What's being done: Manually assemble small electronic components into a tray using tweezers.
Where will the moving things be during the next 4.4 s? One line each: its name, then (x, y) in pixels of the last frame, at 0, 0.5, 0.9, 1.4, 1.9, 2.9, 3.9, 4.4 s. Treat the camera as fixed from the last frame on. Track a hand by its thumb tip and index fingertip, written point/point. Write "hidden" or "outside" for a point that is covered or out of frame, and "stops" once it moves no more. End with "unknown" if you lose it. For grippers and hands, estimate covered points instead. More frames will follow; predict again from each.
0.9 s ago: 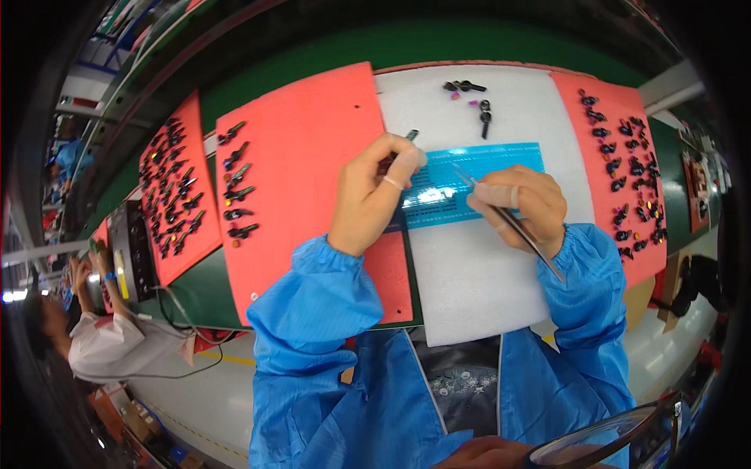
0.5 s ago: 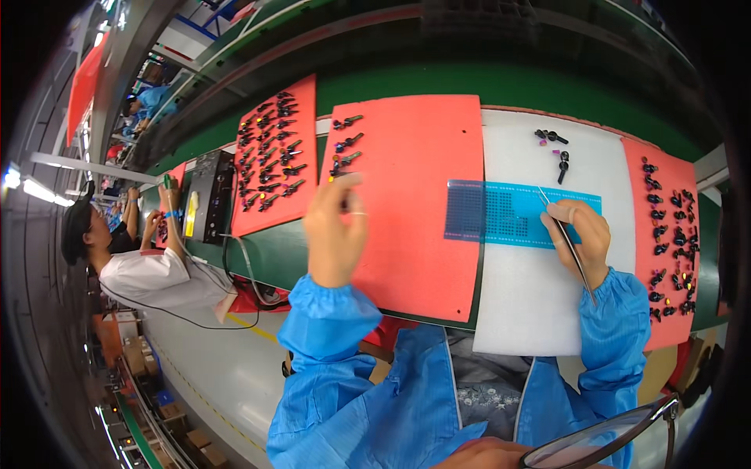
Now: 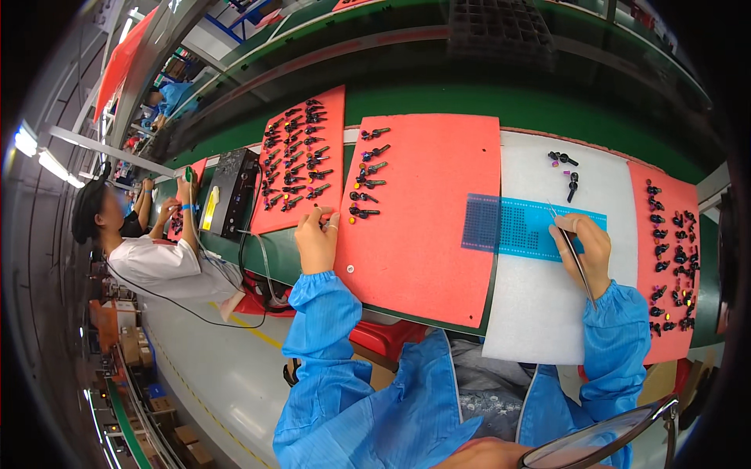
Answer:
metal tweezers: (574, 254) (574, 257) (573, 257) (572, 253) (594, 232) (597, 224) (614, 221) (624, 221)
small black earbud component: (320, 218) (321, 206) (311, 222) (292, 234) (489, 202) (357, 230) stops
left hand: (333, 217)/(326, 214) (328, 218)/(328, 210) (319, 233)/(319, 228) (304, 243)/(307, 233) (483, 216)/(490, 178) (355, 235)/(357, 220) (517, 183)/(528, 165) (552, 157)/(565, 150)
right hand: (557, 228)/(562, 223) (556, 230)/(562, 224) (555, 232)/(561, 225) (557, 229)/(563, 221) (571, 214)/(573, 205) (570, 212)/(568, 205) (586, 201)/(581, 201) (601, 203)/(590, 204)

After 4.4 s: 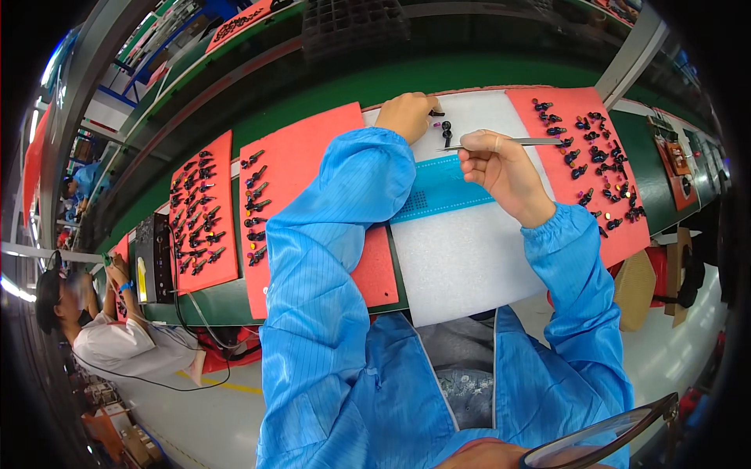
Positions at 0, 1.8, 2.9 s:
metal tweezers: (507, 143) (482, 166) (484, 167)
small black earbud component: (434, 113) hidden (409, 184)
right hand: (473, 136)/(463, 142) (441, 181)/(445, 185) (447, 167)/(447, 169)

